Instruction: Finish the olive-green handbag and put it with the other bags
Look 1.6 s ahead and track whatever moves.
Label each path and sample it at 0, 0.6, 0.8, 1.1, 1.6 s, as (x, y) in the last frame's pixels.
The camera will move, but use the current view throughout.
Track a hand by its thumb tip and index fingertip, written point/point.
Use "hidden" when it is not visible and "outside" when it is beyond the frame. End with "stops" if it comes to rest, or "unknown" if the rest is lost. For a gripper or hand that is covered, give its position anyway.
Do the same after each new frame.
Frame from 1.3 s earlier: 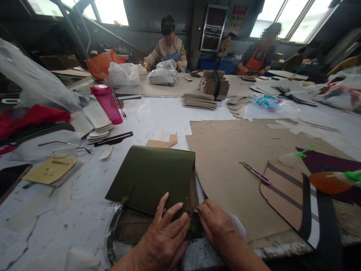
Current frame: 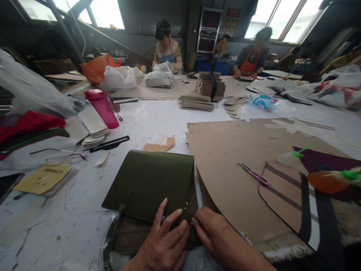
olive-green handbag: (151, 197) (151, 197) (152, 197) (152, 198) (161, 196)
small white wiping scrap: (195, 221) (194, 219) (192, 210) (197, 193) (214, 200)
left hand: (187, 243)/(191, 231) (185, 243)/(192, 231) (186, 244)/(192, 233) (183, 243)/(191, 233) (181, 248)/(190, 241)
right hand: (198, 219)/(192, 221) (200, 216)/(195, 218) (198, 217)/(192, 217) (201, 198)/(200, 201) (217, 202)/(213, 205)

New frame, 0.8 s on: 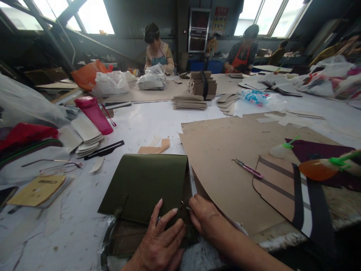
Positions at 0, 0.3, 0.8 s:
olive-green handbag: (147, 199) (147, 200) (155, 197)
small white wiping scrap: (188, 209) (192, 192) (209, 197)
left hand: (182, 243)/(187, 231) (179, 242)/(187, 231) (177, 247)/(185, 239)
right hand: (195, 215)/(188, 215) (197, 196)/(196, 200) (212, 199)/(208, 202)

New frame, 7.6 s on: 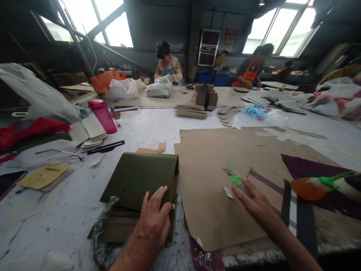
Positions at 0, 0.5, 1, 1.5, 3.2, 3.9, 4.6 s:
olive-green handbag: (141, 194) (129, 191) (130, 190) (129, 190) (128, 191) stops
clear squeeze bottle with green nozzle: (240, 185) (258, 200) (256, 199) (254, 200) (262, 199) (181, 215) (182, 209)
left hand: (163, 213)/(174, 207) (155, 223)/(160, 224) (155, 223)/(160, 224) (155, 222)/(161, 223) (143, 219)/(157, 207) (140, 217)/(152, 205) (140, 217)/(151, 204)
right hand: (235, 187)/(234, 176) (254, 202)/(251, 190) (255, 200)/(250, 190) (252, 200)/(248, 191) (257, 204)/(255, 190) (185, 217)/(174, 207) (186, 211)/(174, 202)

